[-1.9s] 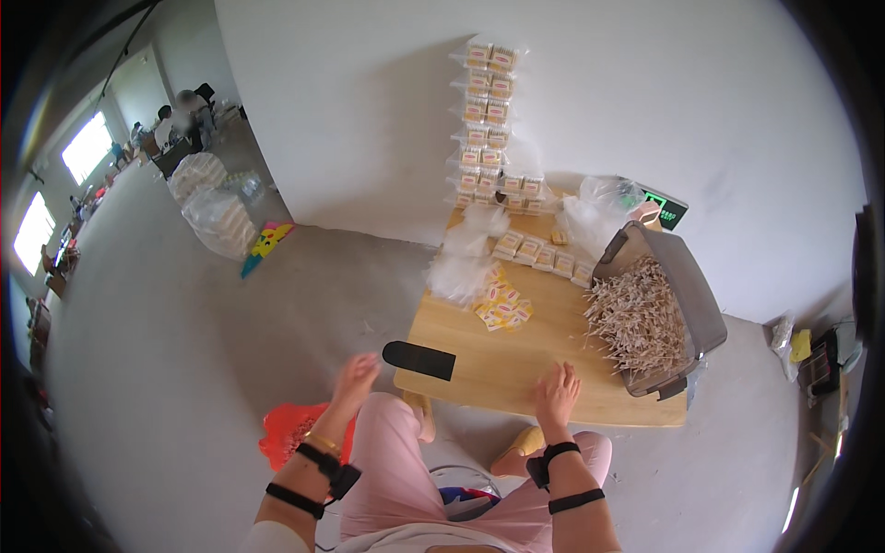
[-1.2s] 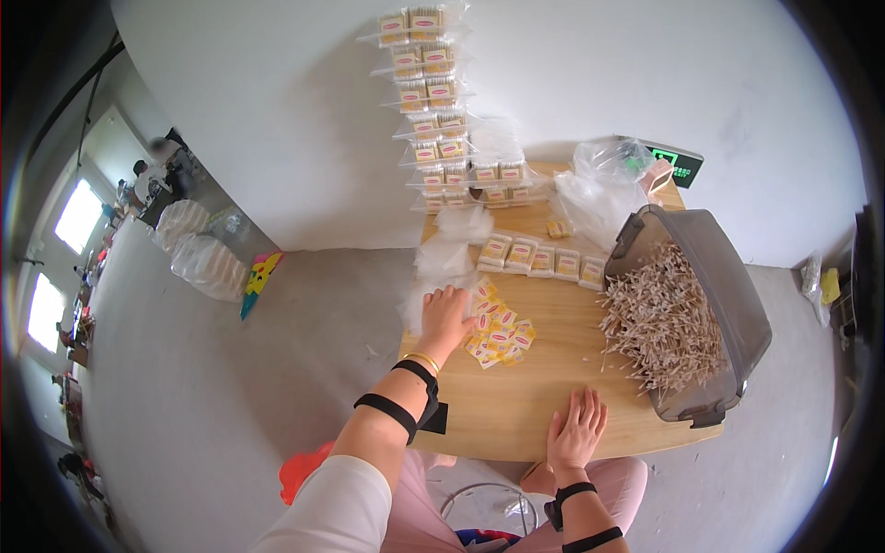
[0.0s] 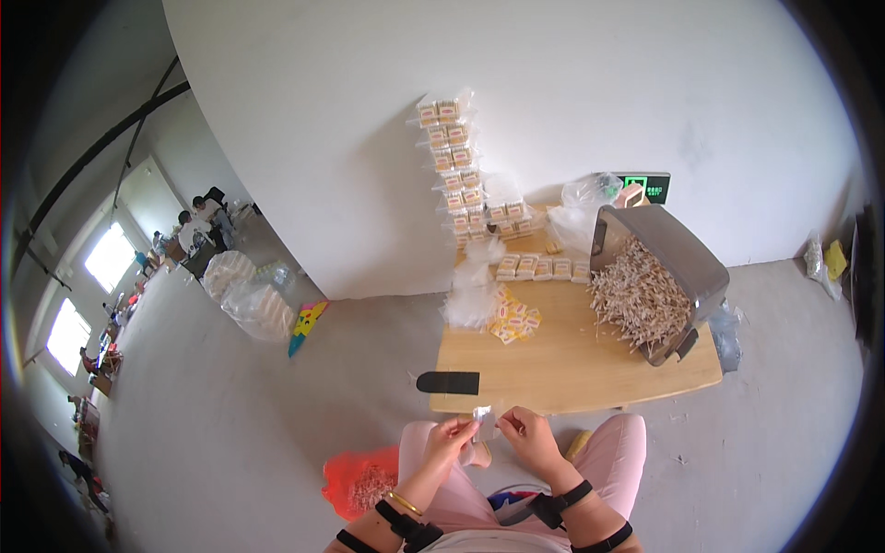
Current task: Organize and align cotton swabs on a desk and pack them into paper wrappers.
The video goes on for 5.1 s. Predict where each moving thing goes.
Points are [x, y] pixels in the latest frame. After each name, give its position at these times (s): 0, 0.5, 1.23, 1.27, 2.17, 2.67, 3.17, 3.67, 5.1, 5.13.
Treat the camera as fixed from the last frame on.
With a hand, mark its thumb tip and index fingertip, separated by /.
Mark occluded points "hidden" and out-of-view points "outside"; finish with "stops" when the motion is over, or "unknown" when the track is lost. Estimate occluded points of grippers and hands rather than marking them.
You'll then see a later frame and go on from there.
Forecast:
small clear plastic bag: [481, 420] [496, 428] [526, 471] [526, 473] [507, 480] [505, 461] [474, 425] [408, 384] [429, 380] [429, 380]
left hand: [474, 422]/[477, 425] [511, 442]/[501, 447] [531, 463]/[518, 417] [529, 467]/[521, 417] [513, 493]/[534, 438] [511, 482]/[520, 439] [482, 445]/[483, 412] [411, 401]/[408, 378] [537, 391]/[532, 362] [535, 391]/[532, 362]
right hand: [500, 425]/[505, 424] [511, 442]/[515, 440] [535, 451]/[534, 452] [536, 453]/[534, 454] [523, 466]/[523, 465] [523, 457]/[523, 453] [517, 443]/[513, 444] [530, 438]/[527, 439] [602, 352]/[608, 344] [601, 347]/[607, 338]

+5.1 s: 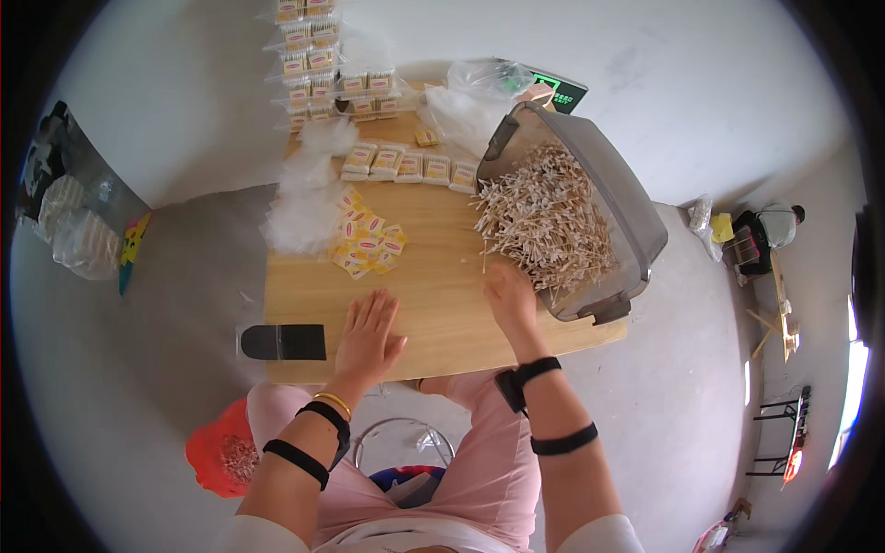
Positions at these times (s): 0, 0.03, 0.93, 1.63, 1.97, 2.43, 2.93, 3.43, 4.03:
single cotton swab: hidden hidden hidden hidden hidden hidden [406, 300] [401, 379] [397, 448]
left hand: [401, 339]/[392, 300] [399, 339]/[391, 300] [406, 343]/[401, 303] [409, 344]/[400, 302] [408, 344]/[392, 299] [409, 346]/[388, 303] [411, 345]/[398, 309] [397, 383]/[392, 377] [388, 459]/[386, 449]
right hand: [485, 287]/[492, 276] [483, 280]/[491, 268] [538, 290]/[534, 279] [471, 305]/[470, 292] [466, 309]/[470, 296] [426, 299]/[425, 295] [420, 302]/[419, 297] [414, 384]/[416, 377] [408, 453]/[413, 449]

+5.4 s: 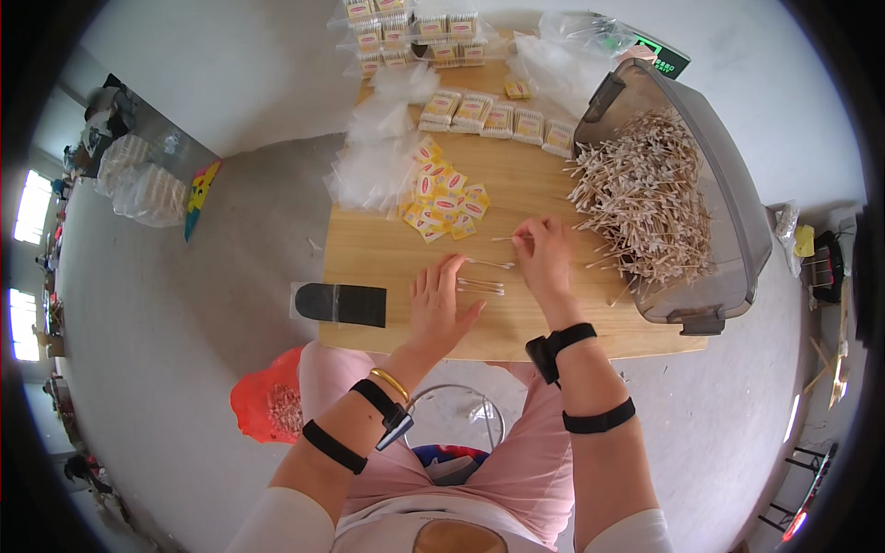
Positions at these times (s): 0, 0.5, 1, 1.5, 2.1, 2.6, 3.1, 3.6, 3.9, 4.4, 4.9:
small bunch of cotton swabs: [480, 285] [493, 280] [495, 285] [494, 280] [494, 280] [498, 278] [501, 280] [503, 280] [501, 280] [492, 280] [502, 279]
left hand: [479, 301]/[462, 256] [496, 313]/[487, 257] [493, 312]/[486, 264] [492, 307]/[481, 257] [490, 308]/[484, 258] [489, 308]/[487, 261] [495, 311]/[491, 264] [496, 310]/[492, 263] [496, 311]/[492, 263] [493, 312]/[483, 258] [496, 310]/[490, 262]
right hand: [518, 241]/[517, 231] [605, 284]/[603, 266] [573, 263]/[575, 260] [513, 249]/[508, 245] [565, 286]/[563, 269] [624, 272]/[625, 265] [534, 261]/[537, 254] [554, 272]/[558, 265] [565, 260]/[569, 255] [497, 263]/[495, 258] [589, 248]/[589, 235]

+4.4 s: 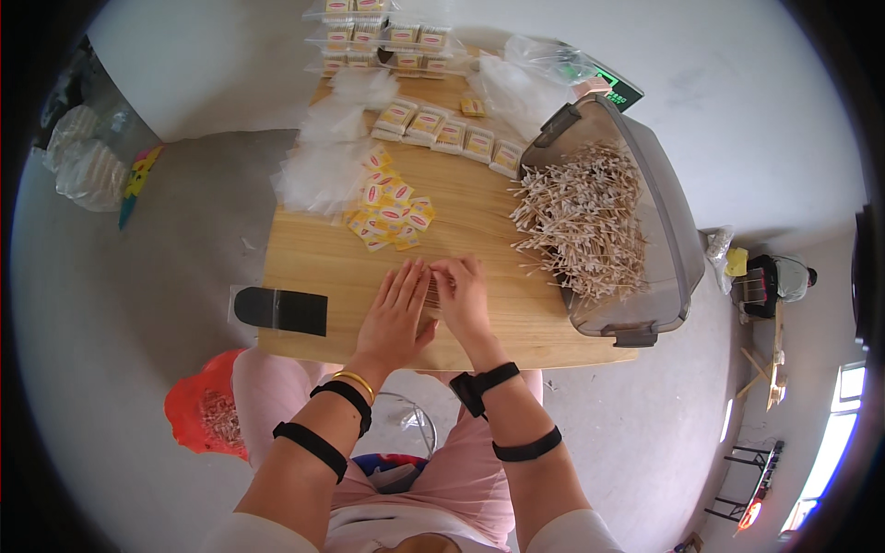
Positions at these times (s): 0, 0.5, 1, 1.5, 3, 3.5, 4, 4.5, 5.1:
small bunch of cotton swabs: [433, 292] [444, 291] [442, 292] [436, 289] [437, 280] [422, 283] [413, 284] [413, 284] [422, 293]
left hand: [433, 322]/[426, 269] [436, 320]/[431, 274] [433, 322]/[428, 275] [435, 320]/[425, 269] [437, 305]/[433, 254] [415, 302]/[395, 243] [417, 311]/[391, 255] unknown
right hand: [438, 275]/[436, 269] [527, 265]/[528, 252] [497, 262]/[498, 255] [445, 270]/[442, 264] [472, 267]/[470, 258] [468, 269]/[467, 253] [420, 296]/[434, 261] [406, 305]/[433, 264] [412, 312]/[439, 264]

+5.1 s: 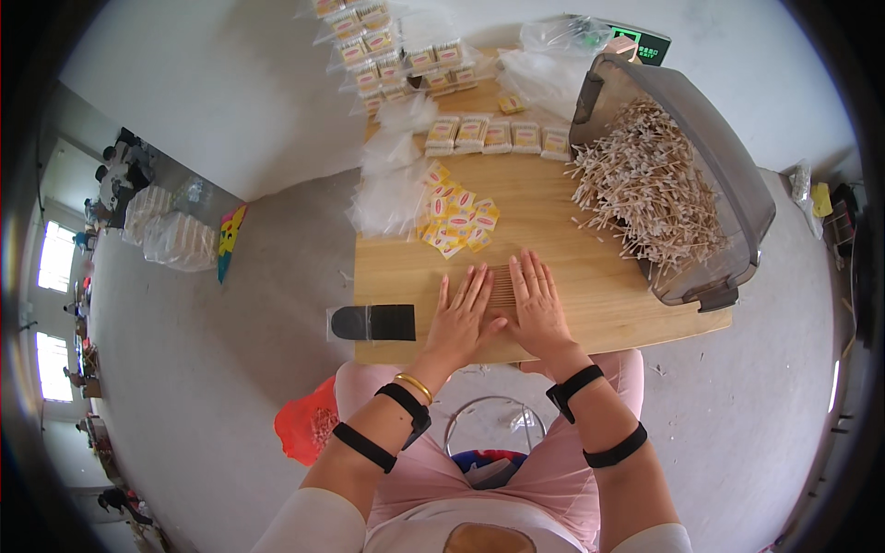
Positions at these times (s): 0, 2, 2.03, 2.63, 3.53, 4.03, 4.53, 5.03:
left hand: [504, 320]/[488, 271] [466, 292]/[455, 259] stops
right hand: [496, 310]/[514, 259] [506, 321]/[503, 300] [506, 321]/[504, 299] [510, 314]/[508, 295] [515, 288]/[509, 282] [513, 284]/[509, 277] [514, 281]/[509, 275] [524, 265]/[520, 261]

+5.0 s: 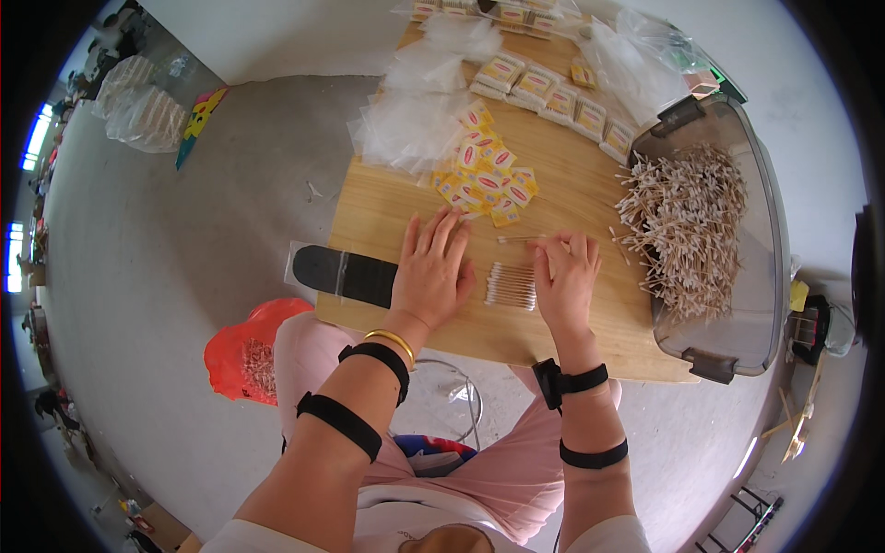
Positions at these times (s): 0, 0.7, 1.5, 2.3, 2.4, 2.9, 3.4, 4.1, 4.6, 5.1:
single cotton swab: hidden hidden [502, 278] [490, 360] [494, 387] [481, 445] [340, 436] hidden hidden hidden
left hand: [465, 264]/[464, 225] [504, 316]/[481, 252] [488, 323]/[500, 281] [477, 365]/[473, 363] [474, 394]/[470, 389] [456, 464]/[449, 461] [329, 444]/[326, 431] [288, 347]/[286, 335] [300, 323]/[300, 315] [317, 359]/[319, 348]
right hand: [539, 256]/[536, 250] [494, 302]/[538, 252] [515, 281]/[516, 278] [499, 370]/[506, 364] [491, 396]/[499, 389] [495, 438]/[503, 435] [403, 462]/[391, 440] [504, 428]/[506, 412] [529, 426]/[529, 414] [516, 431]/[517, 421]

